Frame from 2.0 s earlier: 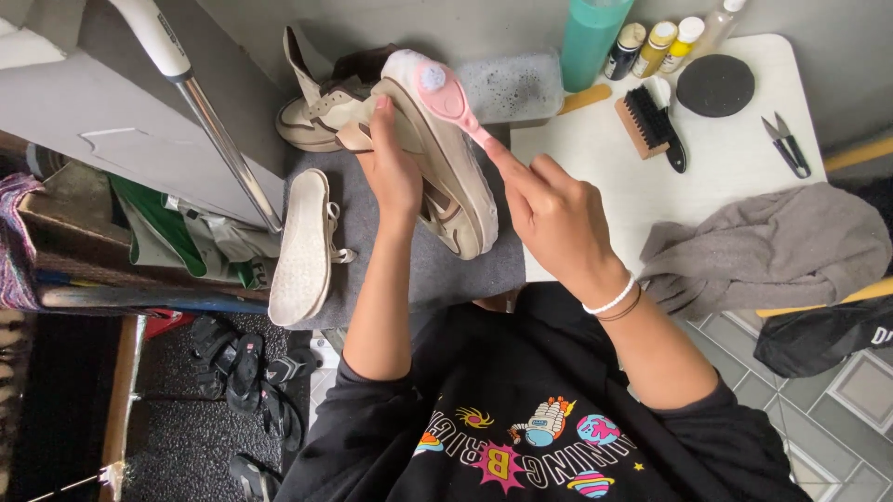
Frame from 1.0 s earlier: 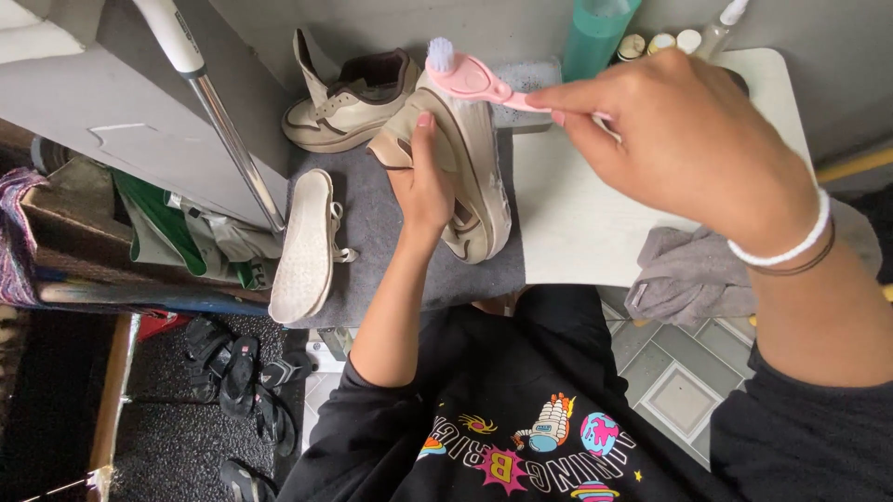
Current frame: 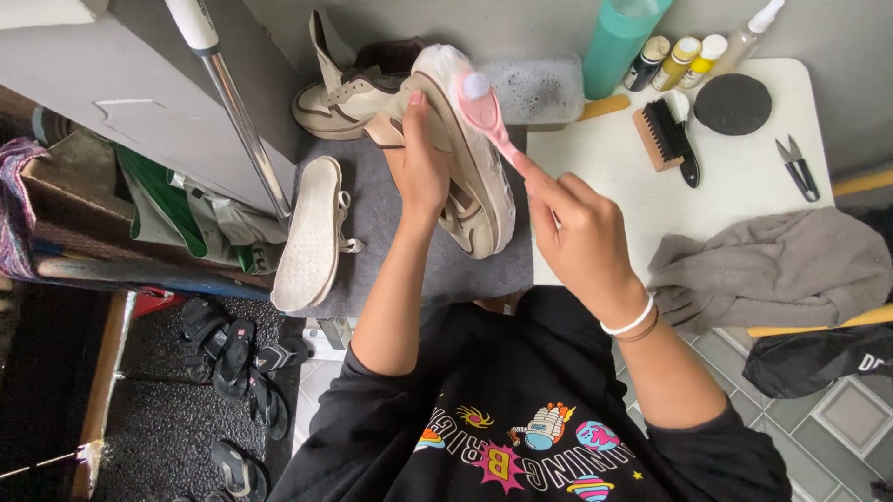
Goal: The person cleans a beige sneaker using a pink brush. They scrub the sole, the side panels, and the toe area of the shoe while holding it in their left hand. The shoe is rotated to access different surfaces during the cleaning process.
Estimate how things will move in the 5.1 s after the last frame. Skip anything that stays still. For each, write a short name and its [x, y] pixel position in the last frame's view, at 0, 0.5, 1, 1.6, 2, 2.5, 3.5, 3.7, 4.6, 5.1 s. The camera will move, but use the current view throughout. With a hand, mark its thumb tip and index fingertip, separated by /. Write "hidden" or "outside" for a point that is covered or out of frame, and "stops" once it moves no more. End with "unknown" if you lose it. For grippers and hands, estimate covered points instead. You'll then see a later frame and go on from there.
beige sneaker: [460, 153] [465, 154] [453, 153] [455, 152] [484, 153] [448, 149] [433, 145] [433, 146] [442, 145] [487, 152]
pink brush: [504, 142] [514, 124] [519, 206] [524, 218] [529, 124] [523, 235] [528, 273] [526, 254] [527, 228] [539, 133]
left hand: [413, 97]/[424, 87] [418, 100]/[430, 87] [399, 98]/[406, 83] [408, 94]/[421, 91] [450, 97]/[455, 78] [397, 83]/[395, 68] [369, 86]/[390, 84] [372, 87]/[380, 75] [390, 85]/[394, 69] [449, 95]/[461, 85]
right hand: [541, 187]/[518, 156] [547, 163]/[525, 130] [552, 241]/[529, 212] [552, 253]/[534, 225] [571, 172]/[548, 140] [552, 270]/[533, 244] [549, 303]/[534, 277] [545, 283]/[534, 258] [560, 265]/[538, 235] [584, 184]/[553, 144]

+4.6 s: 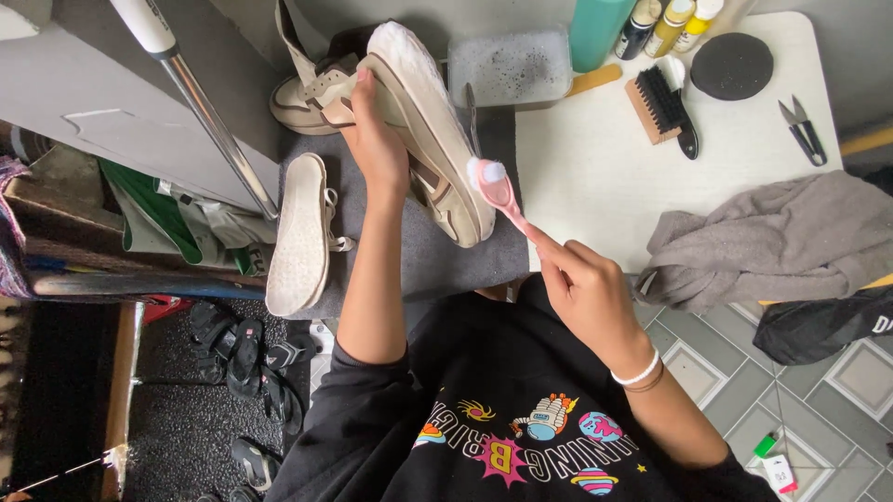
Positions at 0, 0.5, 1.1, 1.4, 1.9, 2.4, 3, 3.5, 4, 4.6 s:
beige sneaker: [423, 137] [468, 142] [460, 143] [435, 140] [453, 148] [445, 140] [433, 141] [435, 137] [452, 137] [431, 136]
pink brush: [516, 218] [520, 118] [500, 114] [500, 183] [498, 112] [520, 197] [524, 220] [504, 185] [515, 161] [532, 254]
left hand: [362, 77]/[366, 59] [423, 85]/[435, 73] [409, 81]/[423, 74] [381, 76]/[395, 68] [410, 89]/[431, 93] [397, 81]/[408, 68] [377, 78]/[391, 67] [381, 77]/[387, 62] [403, 72]/[417, 61] [370, 73]/[382, 66]
right hand: [552, 254]/[527, 224] [571, 170]/[535, 130] [541, 165]/[515, 131] [538, 222]/[508, 188] [546, 163]/[510, 123] [560, 235]/[532, 204] [559, 259]/[535, 229] [541, 224]/[511, 189] [555, 201]/[528, 170] [566, 286]/[541, 260]

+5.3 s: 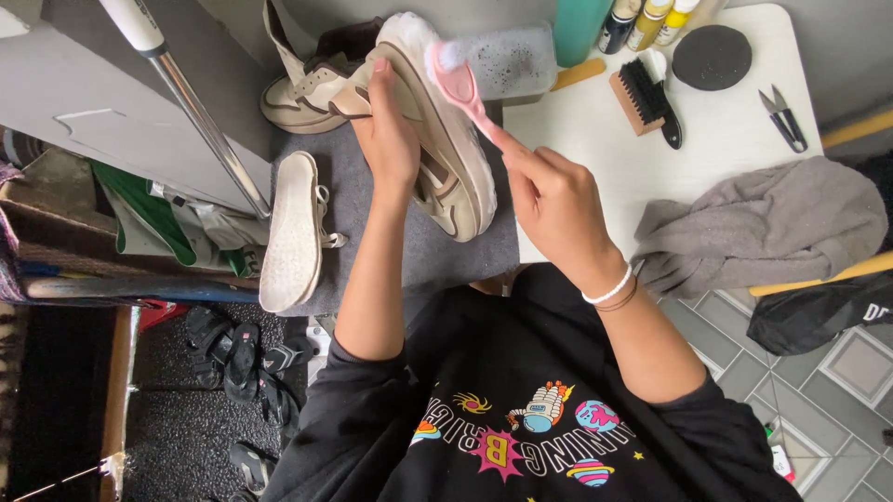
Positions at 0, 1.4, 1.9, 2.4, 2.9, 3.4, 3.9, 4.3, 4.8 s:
beige sneaker: [434, 128] [422, 133] [415, 137] [423, 138] [435, 136] [410, 145] [411, 150] [401, 148] [426, 149]
pink brush: [483, 121] [472, 127] [518, 237] [474, 127] [514, 181] [503, 224] [479, 164] [505, 248] [551, 158]
left hand: [378, 66]/[397, 63] [363, 76]/[370, 61] [349, 83]/[358, 68] [362, 89]/[369, 72] [387, 82]/[395, 62] [349, 85]/[385, 71] [352, 91]/[381, 78] [340, 90]/[360, 75] [406, 111]/[384, 79]
right hand: [515, 159]/[487, 122] [520, 166]/[482, 132] [545, 270]/[529, 242] [507, 165]/[480, 130] [544, 210]/[522, 182] [534, 252]/[510, 222] [513, 201]/[490, 167] [533, 274]/[513, 247] [586, 197]/[565, 171]

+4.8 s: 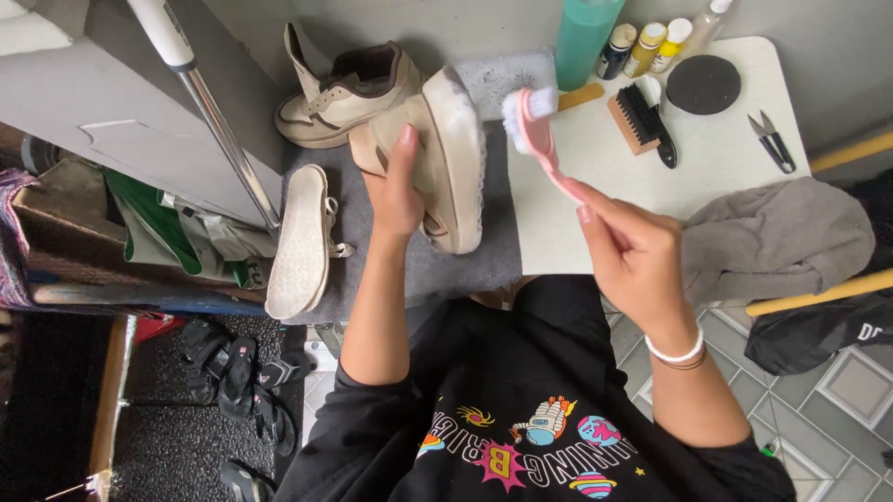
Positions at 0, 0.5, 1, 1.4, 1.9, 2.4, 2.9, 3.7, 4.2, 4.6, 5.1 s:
beige sneaker: [434, 162] [425, 153] [438, 162] [445, 165] [417, 152] [429, 152] [428, 152] [429, 146] [439, 145] [434, 137] [428, 129]
pink brush: [553, 170] [545, 164] [543, 137] [534, 127] [541, 146] [558, 128] [549, 142] [549, 154] [534, 134] [538, 143] [537, 144]
left hand: [417, 126]/[396, 96] [452, 169]/[449, 164] [488, 188]/[495, 185] [495, 195]/[498, 194] [462, 168]/[465, 175] [475, 172]/[483, 175] [478, 166]/[484, 175] [470, 161]/[481, 163] [481, 162]/[451, 155] [466, 155]/[440, 141] [446, 142]/[455, 138]
right hand: [586, 207]/[565, 182] [603, 199]/[564, 173] [608, 169]/[557, 142] [595, 160]/[546, 130] [610, 180]/[560, 150] [618, 164]/[578, 132] [614, 179]/[570, 149] [615, 196]/[570, 164] [600, 182]/[557, 150] [603, 195]/[558, 157] [602, 202]/[559, 161]

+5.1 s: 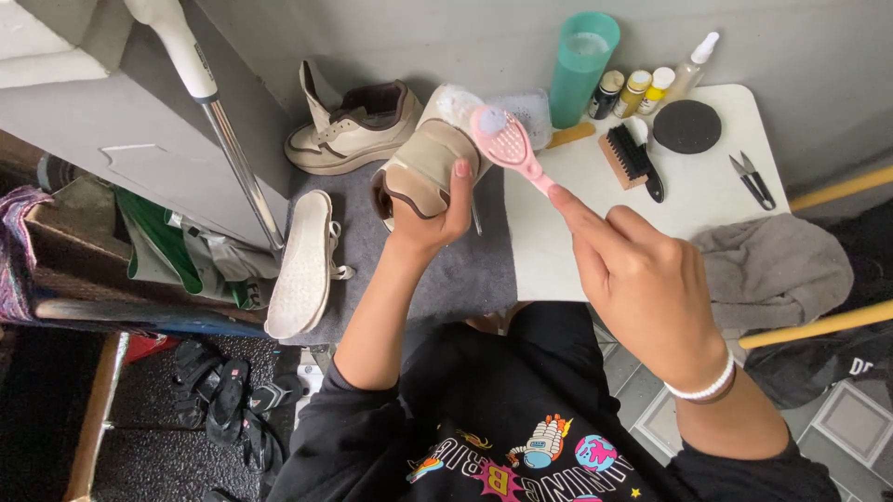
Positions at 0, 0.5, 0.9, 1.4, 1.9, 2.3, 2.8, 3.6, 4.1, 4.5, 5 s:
beige sneaker: [433, 158] [442, 167] [441, 164] [429, 157] [432, 172] [421, 175] [422, 178] [438, 180] [429, 170] [420, 165] [417, 160]
pink brush: [534, 173] [527, 156] [525, 151] [534, 161] [506, 107] [483, 125] [512, 131] [508, 126] [499, 152] [484, 181] [485, 203]
left hand: [449, 170]/[458, 166] [467, 173]/[477, 175] [471, 175]/[477, 171] [459, 162]/[448, 151] [404, 150]/[414, 129] [390, 146]/[397, 141] [398, 150]/[409, 139] [415, 147]/[410, 126] [403, 135]/[414, 137] [393, 125]/[413, 142] [386, 122]/[408, 129]
right hand: [595, 227]/[555, 188] [585, 209]/[545, 171] [585, 207]/[545, 167] [592, 205]/[555, 172] [566, 134]/[525, 109] [535, 146]/[493, 128] [565, 149]/[527, 131] [575, 143]/[528, 133] [560, 194]/[517, 160] [526, 223]/[496, 194] [524, 238]/[497, 214]

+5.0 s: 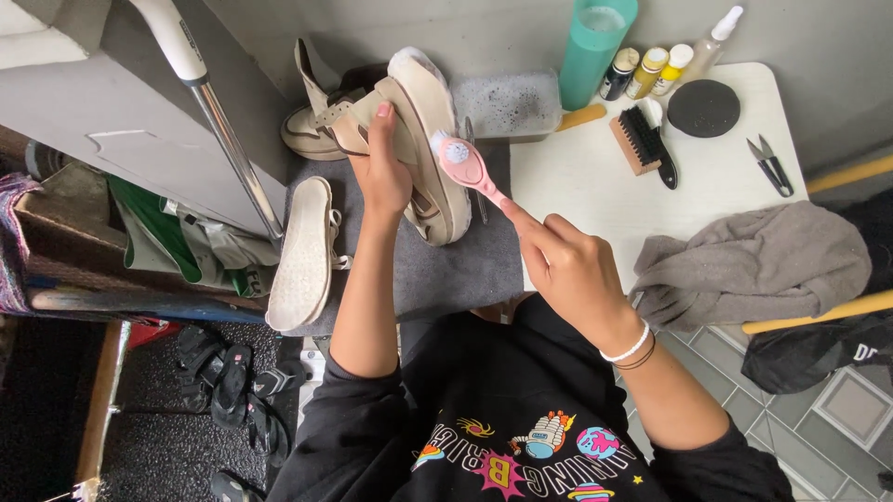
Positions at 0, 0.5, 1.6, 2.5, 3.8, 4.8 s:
beige sneaker: [419, 146] [416, 148] [405, 165] [435, 177] [398, 161] [395, 164]
pink brush: [491, 192] [492, 212] [473, 164] [530, 114] [464, 184] [456, 127]
left hand: [385, 105]/[408, 112] [376, 103]/[397, 101] [375, 124]/[379, 107] [415, 137]/[429, 120] [364, 113]/[374, 97] [350, 101]/[377, 96]
right hand: [532, 229]/[503, 204] [530, 247]/[504, 225] [506, 202]/[484, 173] [587, 130]/[537, 112] [489, 223]/[475, 193] [494, 163]/[468, 136]

